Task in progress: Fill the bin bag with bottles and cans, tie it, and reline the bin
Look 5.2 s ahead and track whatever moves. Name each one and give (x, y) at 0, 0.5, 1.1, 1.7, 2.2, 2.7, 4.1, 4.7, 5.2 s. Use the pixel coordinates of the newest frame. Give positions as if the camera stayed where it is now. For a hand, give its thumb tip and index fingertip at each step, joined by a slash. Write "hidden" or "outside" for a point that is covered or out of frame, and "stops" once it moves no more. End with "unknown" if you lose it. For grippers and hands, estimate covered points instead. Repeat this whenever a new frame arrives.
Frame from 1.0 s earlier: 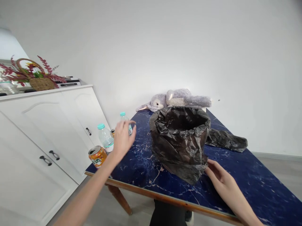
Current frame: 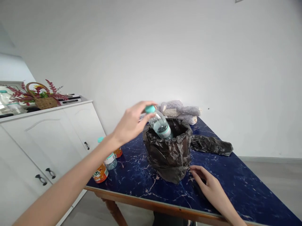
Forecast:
clear bottle with teal cap: (159, 124) (157, 134) (161, 139) (161, 139) hidden hidden hidden hidden hidden
clear bottle with teal cap: (109, 156) (109, 156) (107, 155) (114, 113) (175, 133) (176, 136) hidden hidden hidden
orange soda can: (118, 152) (118, 152) (118, 152) (118, 152) (118, 152) (117, 151) (172, 137) (172, 137) hidden
orange soda can: (100, 173) (100, 173) (100, 173) (100, 173) (100, 173) (100, 173) (100, 173) (126, 123) (166, 135)
left hand: (155, 114)/(158, 106) (156, 133)/(158, 129) (110, 136)/(104, 133) (101, 108)/(97, 97) (174, 129)/(174, 116) (127, 144)/(120, 140) (111, 158)/(107, 149) (128, 128)/(118, 112) (160, 122)/(161, 117)

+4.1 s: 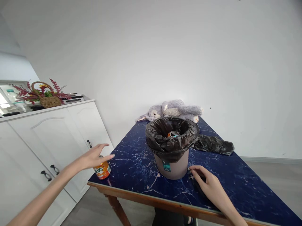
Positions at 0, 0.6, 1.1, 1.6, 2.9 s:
black bin bag: (172, 138) (172, 138) (172, 138) (168, 136) (165, 118)
orange soda can: (102, 169) (129, 121) (167, 133) (167, 133) hidden
left hand: (114, 155)/(110, 147) (131, 126)/(121, 110) (161, 120)/(163, 116) (149, 123)/(150, 122) (141, 100)/(135, 103)
right hand: (192, 171)/(189, 170) (192, 171)/(189, 169) (192, 169)/(189, 168) (190, 120)/(190, 122) (199, 82)/(207, 92)

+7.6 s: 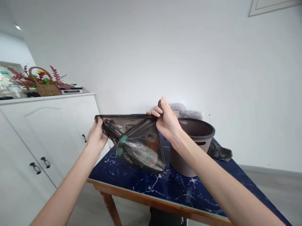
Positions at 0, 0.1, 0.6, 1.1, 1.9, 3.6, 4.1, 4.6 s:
black bin bag: (136, 142) (136, 143) (139, 155) (143, 171) (143, 171) (154, 180) stops
left hand: (100, 114)/(103, 116) (102, 117)/(105, 119) (111, 134)/(111, 137) (135, 139)/(133, 130) (129, 144)/(130, 150) (158, 170)/(132, 142) (146, 165)/(146, 172) (147, 164)/(146, 167)
right hand: (161, 92)/(164, 105) (161, 99)/(164, 109) (157, 114)/(157, 121) (133, 145)/(132, 146) (156, 146)/(157, 145) unknown

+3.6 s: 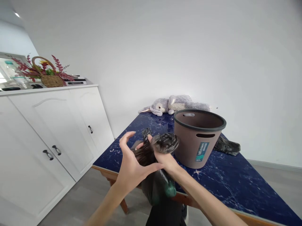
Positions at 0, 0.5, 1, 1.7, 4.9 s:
black bin bag: (157, 169) (159, 169) (158, 167) (155, 169) (253, 179)
left hand: (162, 160)/(136, 132) (149, 155)/(150, 161) (150, 154)/(150, 157) (147, 141)/(147, 146) (149, 155)/(147, 159)

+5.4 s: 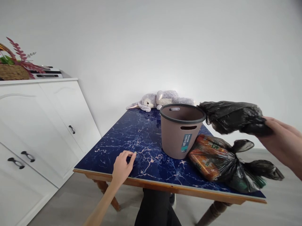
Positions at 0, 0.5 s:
spare black bin bag: (206, 144) (201, 163)
left hand: (135, 153)/(134, 157) (147, 167)/(152, 165)

